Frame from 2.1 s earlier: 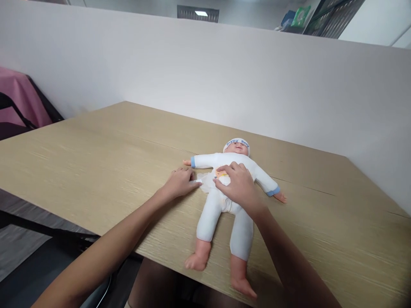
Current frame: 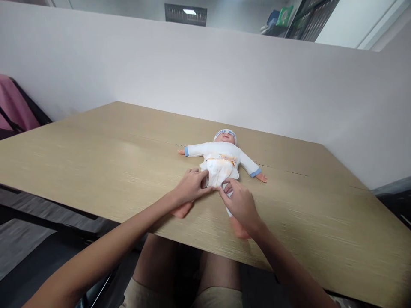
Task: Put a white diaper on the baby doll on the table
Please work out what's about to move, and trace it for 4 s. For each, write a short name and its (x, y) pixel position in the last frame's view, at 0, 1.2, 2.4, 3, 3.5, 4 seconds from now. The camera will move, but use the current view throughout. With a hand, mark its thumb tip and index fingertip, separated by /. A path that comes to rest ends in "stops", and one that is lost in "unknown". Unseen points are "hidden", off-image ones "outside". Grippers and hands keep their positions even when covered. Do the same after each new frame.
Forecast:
baby doll in white outfit: (220, 164) (220, 164) (220, 164) (220, 161) (241, 197) outside
white diaper with orange print: (218, 171) (219, 169) (218, 170) (219, 170) (253, 217) outside
left hand: (217, 188)/(205, 185) (213, 178)/(204, 174) (211, 170)/(208, 172) (202, 152)/(198, 143) (201, 192)/(188, 183) outside
right hand: (220, 187)/(223, 187) (220, 181)/(226, 178) (223, 179)/(226, 183) (243, 164)/(249, 156) (253, 176)/(246, 163) outside/(197, 279)

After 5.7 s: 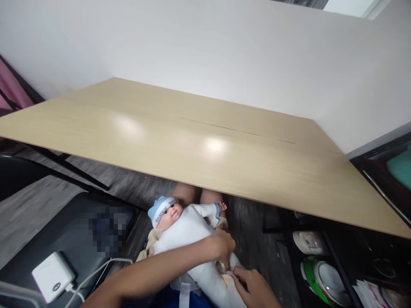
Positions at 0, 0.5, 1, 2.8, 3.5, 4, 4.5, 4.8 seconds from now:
baby doll in white outfit: (193, 244) (194, 240) (175, 245) (177, 239) (170, 243) (191, 231) (218, 201) (218, 182)
white diaper with orange print: (227, 281) hidden hidden (223, 209) (224, 209) hidden hidden hidden
left hand: (230, 270)/(228, 254) (245, 271)/(239, 247) (225, 280)/(230, 247) (221, 273)/(226, 261) unknown

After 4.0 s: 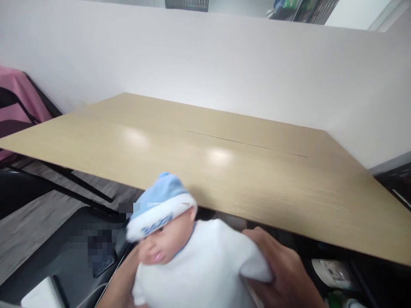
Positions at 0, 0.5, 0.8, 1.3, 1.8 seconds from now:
baby doll in white outfit: (196, 274) (226, 227) (225, 205) (227, 163) (230, 148)
right hand: (240, 260)/(236, 245) (264, 210)/(266, 207) (259, 194)/(261, 193) (250, 158)/(253, 158) (249, 143)/(253, 144)

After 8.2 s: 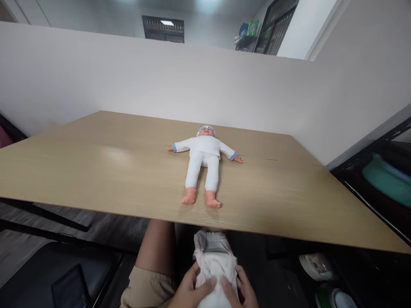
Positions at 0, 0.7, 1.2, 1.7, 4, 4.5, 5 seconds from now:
white diaper with orange print: (215, 269) (198, 251) (195, 238) (195, 222) (200, 181) stops
left hand: (215, 279)/(215, 263) (187, 266)/(193, 250) (189, 275)/(193, 255) (185, 190)/(205, 179) (202, 171)/(210, 160) (175, 183)/(190, 180) (188, 186)/(190, 180)
right hand: (221, 276)/(225, 268) (203, 270)/(214, 257) (187, 234)/(190, 208) (191, 231)/(190, 207) (214, 167)/(211, 153) (225, 182)/(213, 181) (211, 190)/(207, 178)

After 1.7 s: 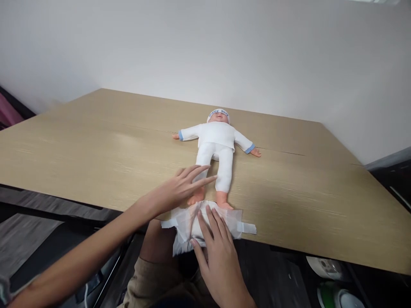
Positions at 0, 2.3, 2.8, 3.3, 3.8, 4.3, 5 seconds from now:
white diaper with orange print: (202, 227) (209, 181) (209, 178) (209, 177) (215, 145) (214, 157) (214, 165)
left hand: (191, 190)/(216, 180) (213, 173)/(225, 159) (180, 179)/(197, 177) (195, 185)/(197, 177) (210, 125)/(205, 131) (206, 137)/(202, 146) (236, 151)/(232, 148)
right hand: (197, 238)/(196, 211) (228, 166)/(226, 147) (239, 182)/(224, 180) (222, 191)/(218, 176) (231, 134)/(229, 139) (229, 143)/(228, 148) (240, 160)/(243, 163)

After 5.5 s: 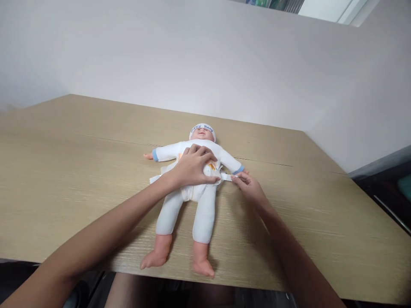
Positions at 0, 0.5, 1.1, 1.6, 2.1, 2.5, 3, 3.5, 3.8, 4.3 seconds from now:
white diaper with orange print: (196, 184) (196, 185) (194, 177) (191, 178) (193, 177) (191, 177) (188, 178) (193, 179) (191, 178) (193, 182)
left hand: (219, 179)/(217, 162) (215, 177)/(216, 162) (177, 160)/(178, 153) (167, 173)/(159, 175) (165, 173)/(159, 176) (166, 171)/(157, 178) (178, 149)/(170, 163) (183, 154)/(182, 153) (183, 154)/(181, 157) (186, 207)/(185, 208)
right hand: (229, 174)/(234, 184) (210, 161)/(215, 167) (211, 176)/(208, 161) (180, 163)/(182, 157) (179, 160)/(178, 151) (180, 152)/(179, 148) (176, 167)/(179, 151) (188, 155)/(186, 144) (195, 152)/(188, 145) (198, 212)/(197, 209)

